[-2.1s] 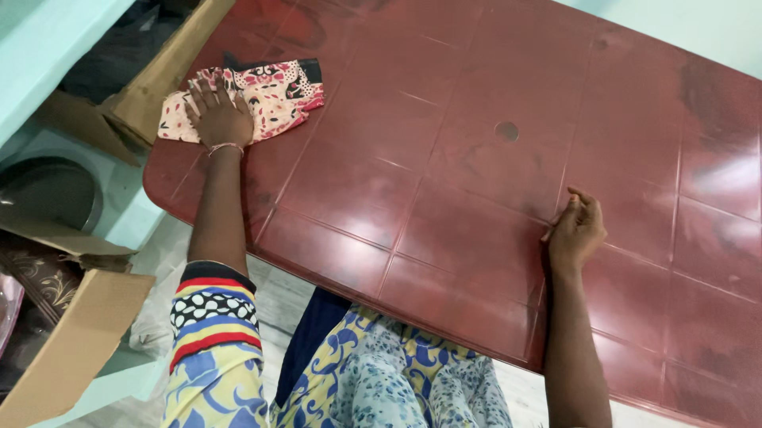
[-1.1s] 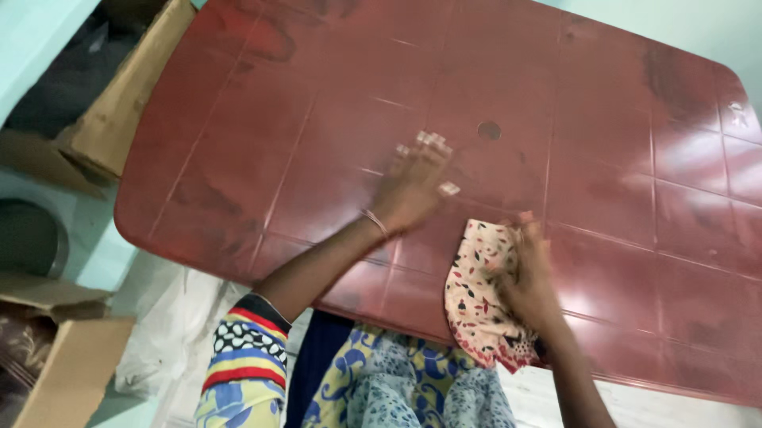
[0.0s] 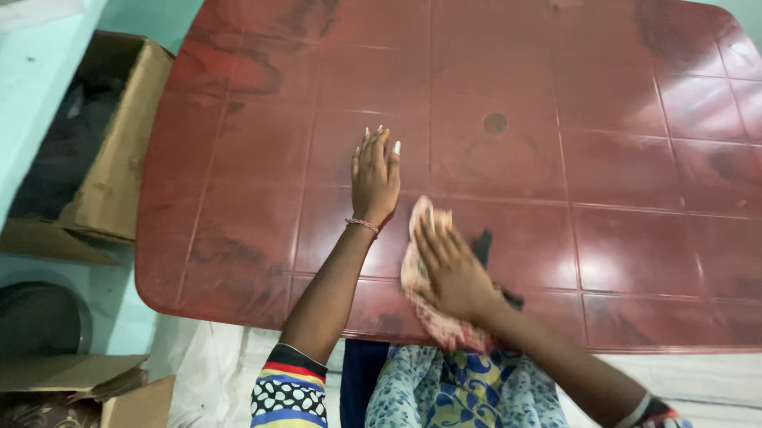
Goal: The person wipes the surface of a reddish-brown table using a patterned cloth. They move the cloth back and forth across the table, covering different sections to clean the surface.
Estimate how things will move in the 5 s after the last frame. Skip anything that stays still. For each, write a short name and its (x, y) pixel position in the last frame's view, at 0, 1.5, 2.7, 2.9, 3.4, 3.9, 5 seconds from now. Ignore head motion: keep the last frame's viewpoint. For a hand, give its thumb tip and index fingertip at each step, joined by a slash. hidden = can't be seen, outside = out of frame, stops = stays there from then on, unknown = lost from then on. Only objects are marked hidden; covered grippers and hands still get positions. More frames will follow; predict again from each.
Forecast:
pink patterned cloth with black trim: (450, 278) (565, 313) (687, 299) (666, 241) (721, 159) outside (743, 247)
left hand: (397, 149)/(386, 129) (427, 176)/(417, 149) (449, 186)/(432, 151) (451, 185)/(435, 148) (446, 184)/(433, 150) (452, 184)/(438, 149) (450, 177)/(434, 149)
right hand: (413, 282)/(423, 228) (537, 302)/(560, 261) (663, 274)/(686, 242) (636, 221)/(658, 187) (716, 127)/(745, 114) (761, 239)/outside (733, 205)/outside

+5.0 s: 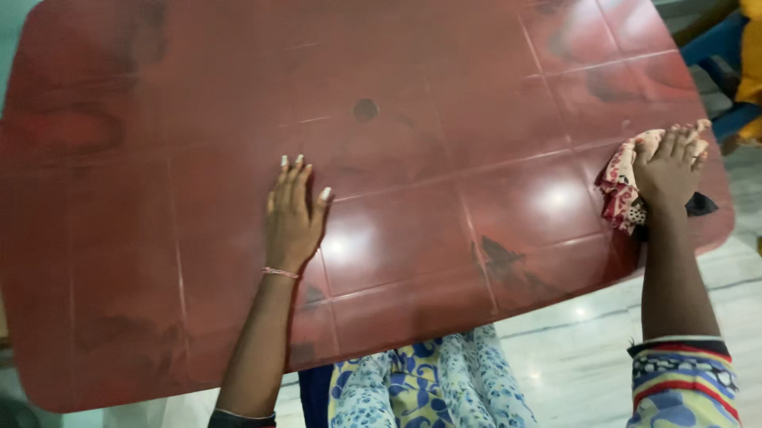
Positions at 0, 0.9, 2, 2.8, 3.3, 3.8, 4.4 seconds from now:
pink patterned cloth with black trim: (649, 178) (404, 283) (539, 121) (492, 289) (459, 220) (346, 161) (346, 291)
left hand: (330, 192)/(307, 164) (284, 187)/(280, 168) (323, 191)/(304, 166) (324, 197)/(304, 170) (314, 196)/(296, 171) (268, 183)/(263, 164) (244, 180)/(241, 164)
right hand: (633, 139)/(672, 120) (372, 286)/(381, 236) (517, 90)/(543, 61) (465, 292)/(482, 250) (423, 198)/(437, 153) (305, 146)/(312, 104) (308, 299)/(297, 246)

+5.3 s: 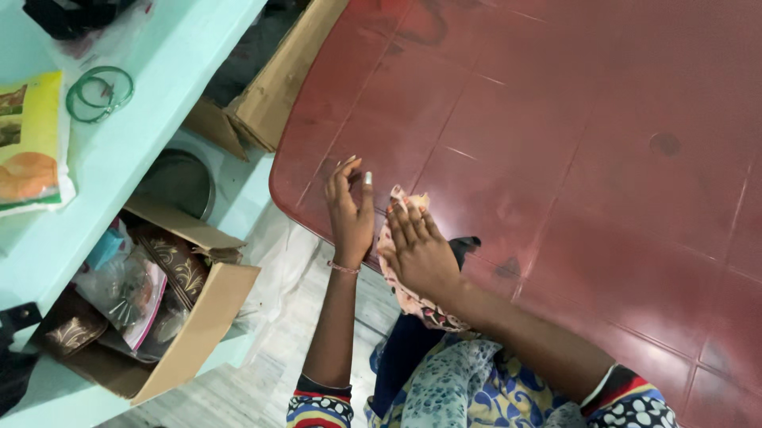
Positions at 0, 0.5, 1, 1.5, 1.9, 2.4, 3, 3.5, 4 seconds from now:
pink patterned cloth with black trim: (423, 262) (470, 127) (404, 109) (374, 226) (443, 290) (440, 216) (561, 166) (513, 334) (640, 380)
left hand: (367, 180)/(358, 161) (374, 172)/(359, 152) (382, 168)/(354, 145) (324, 210)/(302, 194) (337, 165)/(322, 150) (400, 194)/(391, 159) (404, 196)/(389, 160) (511, 214)/(508, 182) (625, 224)/(623, 183)
right hand: (381, 250)/(394, 208) (449, 88)/(468, 53) (370, 91)/(369, 53) (335, 214)/(319, 179) (401, 294)/(388, 248) (409, 177)/(432, 140) (559, 125)/(595, 102) (498, 301)/(540, 267) (632, 356)/(692, 332)

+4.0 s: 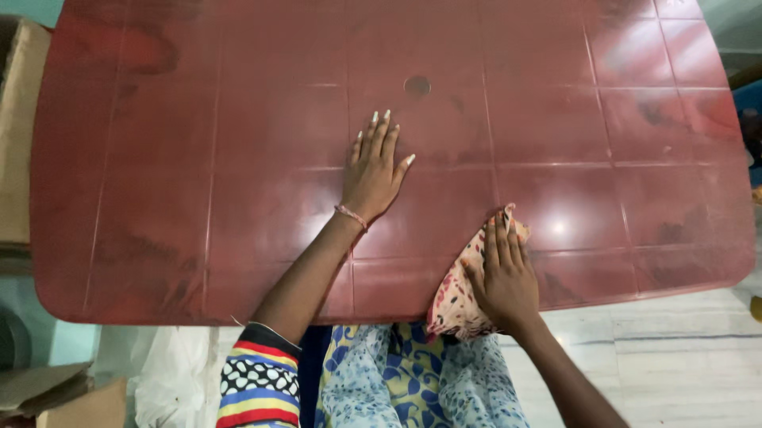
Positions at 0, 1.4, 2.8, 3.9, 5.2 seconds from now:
pink patterned cloth with black trim: (479, 278) (581, 254) (581, 145) (411, 218) (396, 136)
left hand: (411, 159)/(395, 126) (404, 148)/(393, 123) (401, 150)/(392, 125) (440, 196)/(423, 158) (416, 130)/(399, 97)
right hand: (466, 263)/(494, 220) (596, 212)/(638, 200) (559, 107)/(575, 72) (513, 141)/(520, 137) (552, 133)/(542, 126)

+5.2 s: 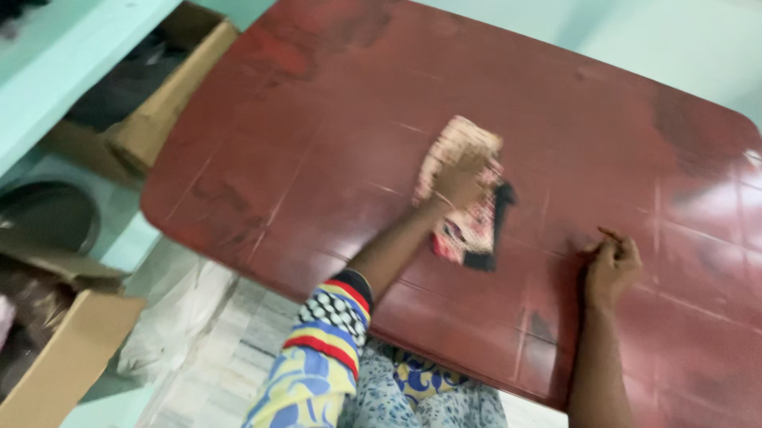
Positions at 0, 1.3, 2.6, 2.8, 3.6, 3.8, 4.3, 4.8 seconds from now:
pink patterned cloth with black trim: (464, 193) (360, 109) (382, 184) (261, 161) (433, 341) (360, 291) (190, 199) (250, 258)
left hand: (484, 193)/(479, 162) (376, 118)/(360, 94) (406, 171)/(394, 141) (282, 141)/(264, 115) (477, 359)/(490, 316) (388, 319)/(392, 278) (148, 163)/(146, 171) (218, 242)/(177, 243)
right hand: (609, 238)/(601, 230) (561, 236)/(569, 231) (569, 304)/(561, 288) (573, 310)/(563, 304) (554, 307)/(551, 313) (552, 299)/(553, 314) (560, 307)/(559, 310) (557, 301)/(560, 306)

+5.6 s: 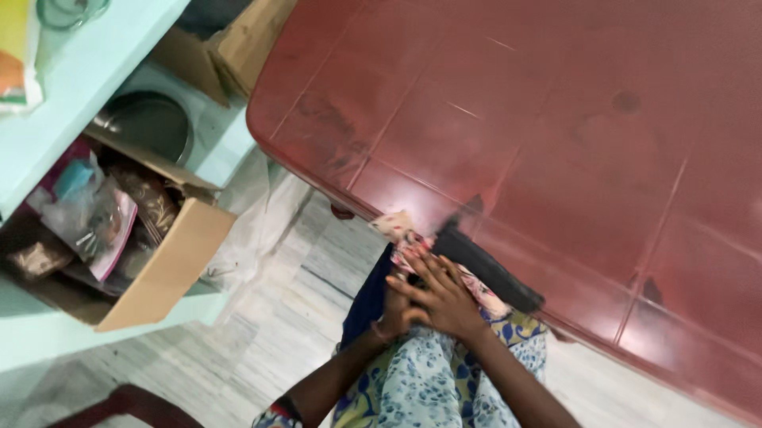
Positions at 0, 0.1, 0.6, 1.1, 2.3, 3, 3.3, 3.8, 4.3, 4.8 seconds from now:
pink patterned cloth with black trim: (452, 264) (454, 268) (554, 323) outside outside outside (744, 400) outside (747, 382) (528, 272)
left hand: (410, 294)/(409, 264) (366, 278)/(351, 250) (439, 241)/(425, 204) (509, 221)/(508, 192) (513, 222)/(508, 192) (511, 218)/(507, 191) (510, 220)/(507, 195) (506, 220)/(506, 199) (505, 217)/(508, 195) outside
right hand: (401, 306)/(396, 267) (391, 295)/(386, 262) (531, 326)/(531, 309) (702, 380)/(757, 379) outside outside (687, 351)/(747, 371) outside (716, 379)/outside (493, 290)/(511, 265)

